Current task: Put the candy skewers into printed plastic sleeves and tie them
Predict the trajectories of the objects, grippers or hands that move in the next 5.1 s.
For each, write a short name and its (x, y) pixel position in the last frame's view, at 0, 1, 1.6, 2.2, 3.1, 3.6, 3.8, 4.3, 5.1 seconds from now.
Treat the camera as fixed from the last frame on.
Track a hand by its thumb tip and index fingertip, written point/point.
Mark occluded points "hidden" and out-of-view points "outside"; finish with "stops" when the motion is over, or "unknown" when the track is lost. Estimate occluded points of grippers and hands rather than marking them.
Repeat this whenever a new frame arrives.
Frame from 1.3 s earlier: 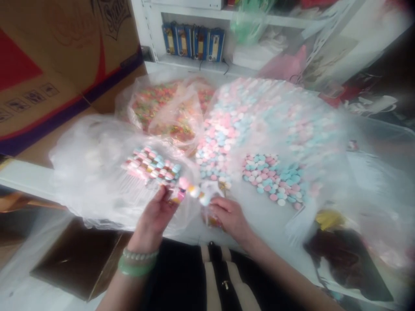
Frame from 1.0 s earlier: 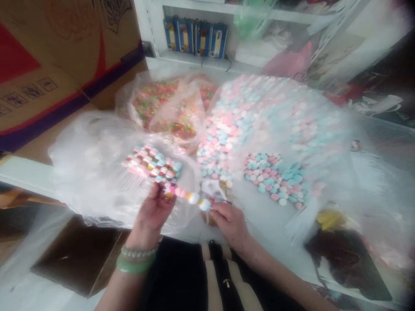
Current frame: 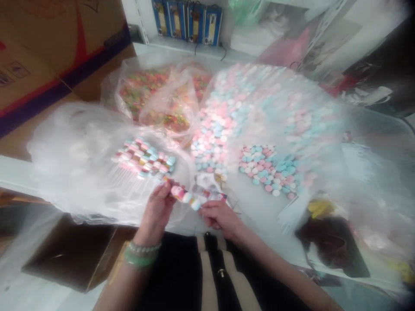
printed clear plastic sleeve: (172, 189) (178, 190) (179, 190) (181, 192) (179, 195) (177, 195) (176, 198) (181, 197) (182, 195)
left hand: (170, 182)/(171, 181) (180, 186)/(179, 186) (180, 186)/(181, 189) (179, 190)/(183, 192) (176, 192)/(181, 196) (168, 188)/(174, 187) (168, 190)/(172, 193) (177, 190)/(184, 192) (176, 188)/(186, 190)
right hand: (201, 213)/(201, 215) (198, 210)/(200, 213) (201, 208)/(200, 213) (201, 206)/(200, 213) (202, 208)/(198, 209) (201, 208)/(196, 209) (201, 208)/(196, 209) (200, 208)/(193, 209) (200, 206)/(191, 200)

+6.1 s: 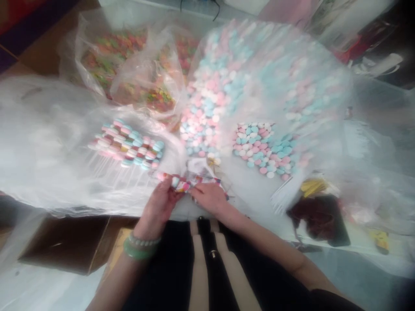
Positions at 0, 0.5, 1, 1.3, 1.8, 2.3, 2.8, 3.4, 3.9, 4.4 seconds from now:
pink-tipped candy skewer: (175, 182) (175, 180) (172, 181) (172, 180) (171, 178) (168, 178) (174, 177) (199, 167) (196, 170) (177, 181)
printed clear plastic sleeve: (175, 182) (175, 180) (170, 181) (172, 180) (173, 179) (170, 179) (175, 178) (198, 170) (195, 172) (177, 183)
left hand: (172, 176)/(177, 178) (169, 174)/(176, 175) (160, 171)/(164, 174) (171, 174)/(177, 175) (181, 176)/(179, 173) (182, 180)/(189, 179) (194, 192)/(197, 186) (196, 185)/(193, 189) (194, 186)/(192, 193) (182, 198)/(180, 206)
right hand: (188, 189)/(194, 197) (188, 188)/(195, 198) (192, 190)/(190, 196) (186, 188)/(187, 196) (190, 187)/(184, 173) (191, 192)/(185, 189) (189, 192)/(188, 201) (222, 183)/(219, 183) (236, 190)/(233, 194) (186, 202)/(180, 198)

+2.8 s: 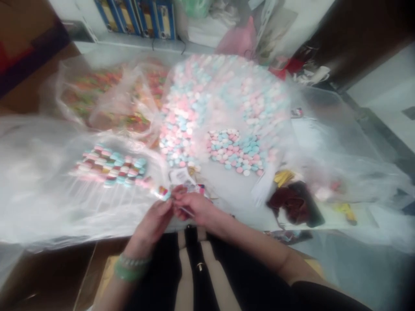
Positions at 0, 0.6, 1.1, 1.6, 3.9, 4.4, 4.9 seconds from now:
pink-tipped candy skewer: (156, 188) (180, 176) (177, 179) (160, 192) hidden (141, 195) (187, 218)
printed clear plastic sleeve: (158, 189) (179, 179) (177, 182) (160, 194) hidden (141, 197) (186, 218)
gold twist tie: hidden hidden hidden (162, 208) hidden (143, 211) hidden
left hand: (175, 198)/(179, 194) (178, 193)/(177, 198) (177, 194)/(176, 202) (165, 207)/(165, 215) unknown
right hand: (173, 201)/(173, 210) (203, 187)/(200, 188) (218, 193)/(217, 197) (168, 210)/(162, 207) unknown

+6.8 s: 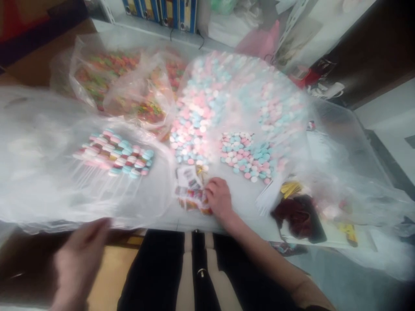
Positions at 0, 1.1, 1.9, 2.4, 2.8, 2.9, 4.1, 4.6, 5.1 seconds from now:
blue-tipped candy skewer: hidden hidden hidden hidden (139, 167) (137, 166) (163, 183) (161, 190) (163, 191)
printed clear plastic sleeve: (193, 196) (192, 191) (218, 188) (156, 195) (108, 216) (113, 214) (139, 193) stops
right hand: (208, 188)/(205, 192) (193, 191)/(191, 197) (221, 179)/(223, 184) (159, 190)/(162, 197) (126, 191)/(126, 193) (125, 188)/(127, 190) (183, 200)/(183, 206) stops

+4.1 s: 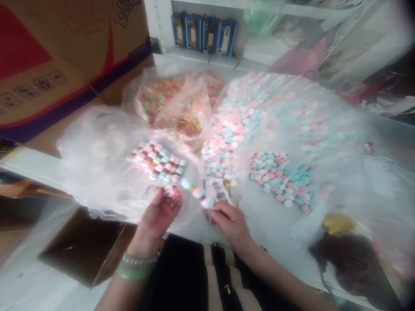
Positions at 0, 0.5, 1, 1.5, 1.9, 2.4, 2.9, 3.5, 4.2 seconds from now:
blue-tipped candy skewer: (196, 192) (194, 198) (194, 199) (194, 200) (193, 202) (194, 209) (196, 208) (200, 204) (199, 202)
left hand: (165, 191)/(166, 191) (165, 191)/(168, 191) (163, 192)/(165, 191) (162, 192)/(160, 192) (164, 193)/(164, 193) (165, 195)/(166, 193) (167, 198)/(169, 195) (169, 198)/(169, 198) (172, 197)/(176, 198)

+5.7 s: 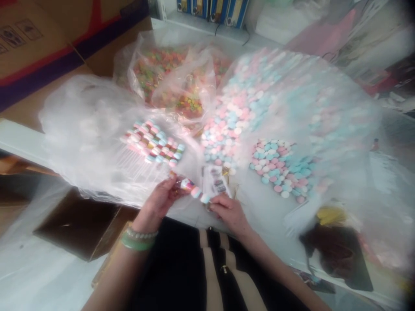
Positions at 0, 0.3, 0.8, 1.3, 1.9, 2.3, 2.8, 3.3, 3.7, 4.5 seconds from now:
blue-tipped candy skewer: (195, 191) (193, 191) (193, 189) (192, 190) (193, 188) (192, 187) (194, 182) (188, 175) (189, 174) (231, 180)
printed clear plastic sleeve: (184, 183) (183, 183) (185, 182) (186, 182) (186, 182) (186, 181) (194, 182) (190, 176) (190, 176) (230, 182)
left hand: (179, 178)/(183, 180) (185, 178)/(186, 178) (184, 177)/(186, 178) (184, 178)/(189, 178) (186, 179)/(189, 180) (185, 176)/(188, 177) (200, 182)/(202, 184) (209, 186)/(209, 191) (208, 182)/(211, 185) (221, 196)/(216, 202)
right hand: (212, 206)/(210, 209) (209, 208)/(208, 213) (209, 206)/(207, 211) (205, 208)/(205, 210) (207, 207)/(208, 209) (206, 208)/(208, 214) (205, 199)/(205, 205) (210, 195)/(203, 193) (209, 197)/(204, 197) (219, 188)/(220, 188)

